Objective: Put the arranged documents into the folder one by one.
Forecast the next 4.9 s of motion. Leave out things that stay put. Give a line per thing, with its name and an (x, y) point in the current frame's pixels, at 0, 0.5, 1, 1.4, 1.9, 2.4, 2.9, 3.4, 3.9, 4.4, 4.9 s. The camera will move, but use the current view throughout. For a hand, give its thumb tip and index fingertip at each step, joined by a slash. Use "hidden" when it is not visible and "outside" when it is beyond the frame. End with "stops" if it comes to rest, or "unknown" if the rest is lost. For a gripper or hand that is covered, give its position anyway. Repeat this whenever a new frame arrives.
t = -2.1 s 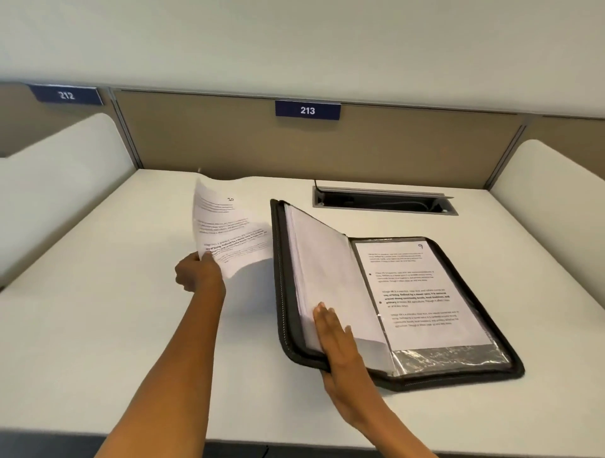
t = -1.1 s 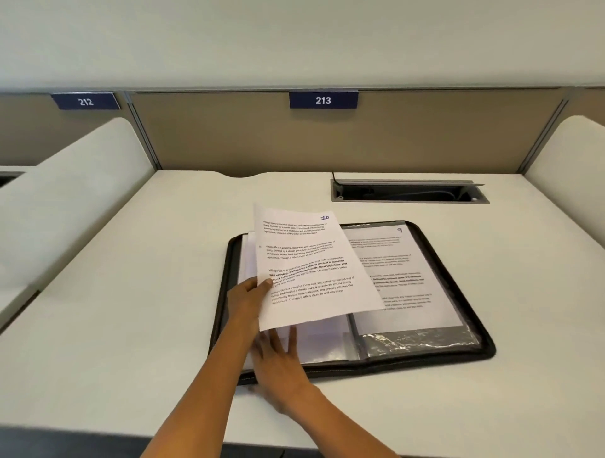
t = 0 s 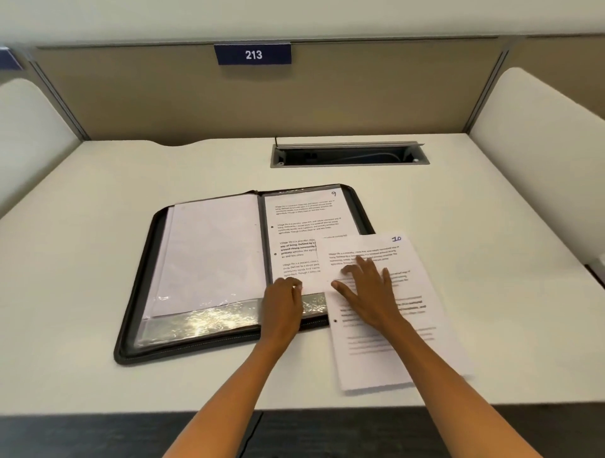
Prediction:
printed paper sheet numbered 10: (386, 307) (429, 305) (424, 295) (410, 295) (416, 314) (418, 325) (424, 342) (420, 343) (430, 352) (399, 381) (392, 398)
left hand: (300, 283)/(303, 280) (326, 295)/(324, 293) (248, 276)/(252, 279) (213, 310)/(226, 323) (305, 300)/(299, 293) (299, 288)/(297, 286) (318, 311)/(312, 307) (310, 305)/(307, 306) (314, 296)/(308, 300) (309, 296)/(319, 301) (309, 299)/(322, 296)
right hand: (333, 282)/(343, 271) (360, 279)/(367, 272) (374, 256)/(372, 255) (356, 265)/(355, 264) (359, 283)/(358, 285) (368, 304)/(369, 297) (387, 298)/(389, 290) (387, 298)/(389, 290) (394, 310)/(398, 307) (325, 385)/(330, 378) (342, 351)/(366, 311)

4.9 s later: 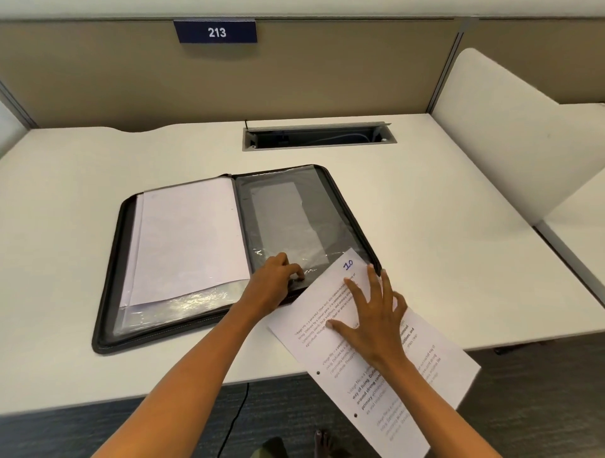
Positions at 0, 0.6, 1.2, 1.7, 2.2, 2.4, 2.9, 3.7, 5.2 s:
printed paper sheet numbered 10: (372, 354) (368, 348) (368, 345) (354, 319) (338, 325) (333, 309) (316, 274) (302, 231) (291, 212)
left hand: (290, 274)/(302, 270) (289, 295)/(300, 285) (299, 305)/(307, 272) (300, 303)/(312, 275) (298, 302)/(309, 268) (301, 305)/(311, 271) (298, 305)/(312, 272) (300, 293)/(309, 263) (153, 276)/(105, 291)
right hand: (325, 318)/(345, 280) (327, 304)/(338, 282) (326, 282)/(335, 278) (302, 282)/(308, 263) (317, 281)/(320, 276) (307, 285)/(314, 260) (313, 262)/(315, 249) (304, 260)/(305, 245) (280, 282)/(282, 252)

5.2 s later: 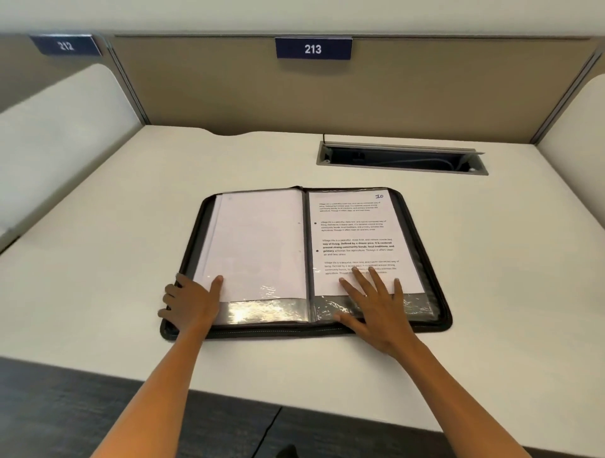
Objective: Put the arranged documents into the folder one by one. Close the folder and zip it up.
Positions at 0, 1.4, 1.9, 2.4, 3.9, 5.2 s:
black zippered document folder: (306, 259) (371, 248) (378, 251) (375, 251) (365, 255) (369, 254)
printed paper sheet numbered 10: (359, 240) (411, 247) hidden hidden hidden hidden
left hand: (218, 276)/(177, 281) (373, 218)/(373, 207) (383, 303)/(380, 271) (389, 308)/(383, 275) (301, 183)/(299, 174) (302, 181)/(306, 172)
right hand: (336, 311)/(341, 278) (457, 248)/(435, 227) (443, 275)/(450, 260) (425, 292)/(444, 269) (337, 180)/(332, 175) (320, 178)/(317, 175)

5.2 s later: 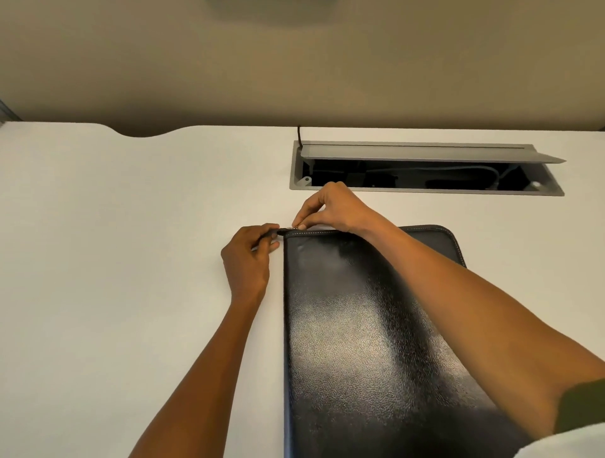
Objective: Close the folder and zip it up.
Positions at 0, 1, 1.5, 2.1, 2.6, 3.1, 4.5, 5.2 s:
black zippered document folder: (388, 349) (390, 334) (384, 332) (376, 343) (391, 358) (390, 368) (400, 389) (397, 400)
left hand: (268, 234)/(273, 220) (269, 235)/(276, 226) (263, 234)/(272, 224) (267, 233)/(274, 224) (361, 265)/(333, 232) (427, 307)/(401, 262) (419, 306)/(397, 264) (422, 310)/(396, 266)
right hand: (299, 227)/(293, 222) (300, 235)/(298, 227) (362, 228)/(361, 224) (438, 228)/(436, 222) (447, 240)/(445, 234) (458, 264)/(458, 257) outside outside

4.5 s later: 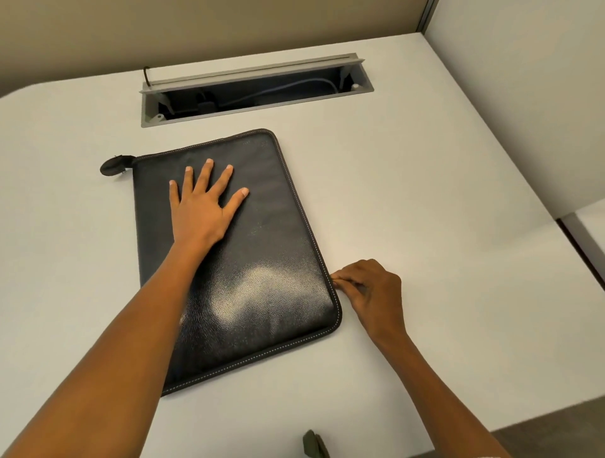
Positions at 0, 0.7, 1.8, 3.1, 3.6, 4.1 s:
black zippered document folder: (232, 250) (225, 256) (219, 264) (301, 215) (417, 173) (463, 153)
left hand: (244, 191)/(229, 166) (244, 193)/(228, 168) (230, 197)/(221, 174) (281, 251)/(255, 209) (395, 206)/(368, 166) (436, 184)/(414, 145)
right hand: (335, 280)/(333, 274) (318, 352)/(321, 344) (150, 409)/(158, 393) (295, 270)/(303, 235) (412, 218)/(410, 191) (457, 195)/(453, 170)

